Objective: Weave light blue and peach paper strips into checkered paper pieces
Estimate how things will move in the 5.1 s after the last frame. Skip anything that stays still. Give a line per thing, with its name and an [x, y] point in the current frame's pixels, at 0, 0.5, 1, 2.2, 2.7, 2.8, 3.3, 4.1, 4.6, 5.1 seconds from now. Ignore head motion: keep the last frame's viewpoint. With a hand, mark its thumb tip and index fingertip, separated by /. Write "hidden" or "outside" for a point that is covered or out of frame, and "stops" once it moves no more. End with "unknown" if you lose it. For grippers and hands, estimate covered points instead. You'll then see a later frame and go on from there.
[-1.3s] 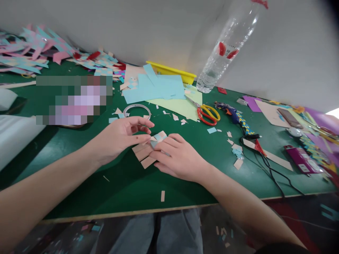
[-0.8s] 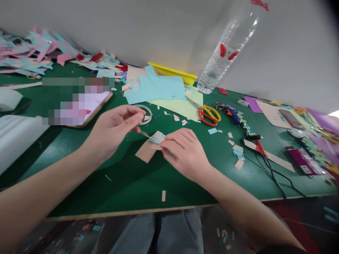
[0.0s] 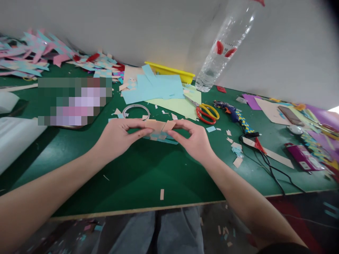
woven light blue and peach paper piece: [160, 131] [154, 133] [151, 133] [155, 130] [154, 128] [154, 128] [154, 126] [155, 124] [159, 118] [152, 140]
left hand: [152, 130]/[153, 130] [159, 135]/[159, 136] [157, 132]/[151, 138] unknown
right hand: [169, 133]/[167, 127] [163, 138]/[159, 138] [161, 139]/[159, 139] [166, 136]/[166, 139] [164, 137]/[166, 139] [163, 138]/[165, 139] [162, 141]/[162, 139] [164, 134]/[171, 141] [166, 134]/[168, 135] [173, 138]/[168, 140]

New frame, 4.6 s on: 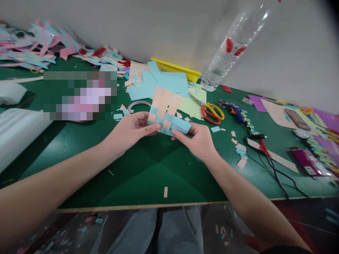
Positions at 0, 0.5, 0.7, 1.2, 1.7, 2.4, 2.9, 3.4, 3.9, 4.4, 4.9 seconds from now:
woven light blue and peach paper piece: [165, 116] [157, 137] [157, 137] [162, 143] [161, 145] stops
left hand: [162, 125]/[161, 121] [140, 104]/[146, 109] [151, 118]/[152, 113] [160, 149]/[161, 131] [159, 147]/[161, 132] [157, 148]/[159, 141] [164, 163]/[170, 145] [164, 150]/[170, 145] [164, 148]/[161, 150] [157, 150]/[162, 136] [156, 148]/[160, 142]
right hand: [172, 132]/[173, 133] [178, 136]/[172, 138] [180, 140]/[169, 141] [174, 143]/[166, 130] [172, 145]/[165, 132] [171, 146]/[167, 142] [172, 146]/[169, 144] stops

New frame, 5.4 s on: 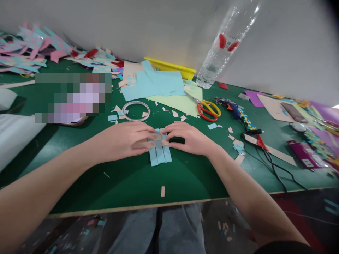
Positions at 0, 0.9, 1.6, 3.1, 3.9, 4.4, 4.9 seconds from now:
left hand: [150, 150]/[155, 141] [150, 145]/[150, 143] [148, 144]/[142, 147] [151, 147]/[152, 142] [155, 148]/[157, 137] [154, 150]/[159, 138] [155, 152]/[161, 139]
right hand: [167, 146]/[166, 144] [168, 144]/[167, 144] [164, 147]/[157, 140] [162, 148]/[154, 133] [167, 149]/[162, 135] [168, 148]/[165, 138] [166, 149]/[166, 144]

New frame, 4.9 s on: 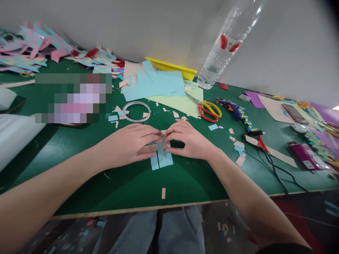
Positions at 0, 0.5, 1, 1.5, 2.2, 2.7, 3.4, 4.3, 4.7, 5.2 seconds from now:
woven light blue and peach paper piece: [160, 150] [160, 150] [159, 150] [157, 150] [156, 152] [153, 158] [153, 160] [154, 161] [152, 163] [151, 163]
left hand: [155, 153]/[161, 139] [155, 152]/[161, 144] [154, 149]/[162, 145] [156, 153]/[162, 134] [156, 141]/[159, 134] [160, 141]/[157, 142] [158, 142]/[157, 143] [157, 143]/[156, 142] [158, 144]/[154, 149] [158, 145]/[155, 148]
right hand: [167, 150]/[167, 145] [166, 147]/[168, 146] [167, 141]/[166, 135] [166, 145]/[166, 138] [166, 139]/[165, 133] [163, 143]/[163, 141] [163, 144]/[162, 143] [163, 144]/[161, 144] [161, 146]/[159, 146] [161, 146]/[159, 146]

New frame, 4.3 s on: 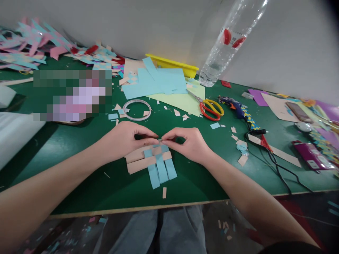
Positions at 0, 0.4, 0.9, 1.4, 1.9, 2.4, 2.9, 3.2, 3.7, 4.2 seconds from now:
woven light blue and peach paper piece: [155, 160] [153, 162] [152, 162] [153, 145] [152, 144] [152, 142] [153, 136] stops
left hand: [158, 142]/[157, 141] [159, 143]/[155, 148] [159, 144]/[156, 147] [153, 128]/[151, 131] [154, 128]/[151, 131] [154, 126]/[149, 131] [149, 118]/[145, 126] [147, 116]/[145, 124] stops
right hand: [164, 143]/[162, 142] [162, 145]/[160, 145] [162, 145]/[160, 145] [164, 141]/[164, 139] [165, 141]/[168, 145] [167, 137]/[168, 143] [170, 136]/[167, 137] [166, 135]/[165, 136] [168, 133]/[167, 133] [168, 132]/[166, 132]

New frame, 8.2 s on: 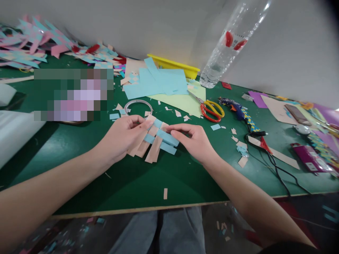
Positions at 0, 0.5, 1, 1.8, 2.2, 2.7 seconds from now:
left hand: [155, 121]/[147, 130] [160, 126]/[149, 136] [160, 125]/[149, 136] [159, 124]/[149, 136] [159, 125]/[150, 137] [159, 126]/[151, 137]
right hand: [172, 131]/[165, 130] [168, 133]/[169, 137] [169, 133]/[167, 132] stops

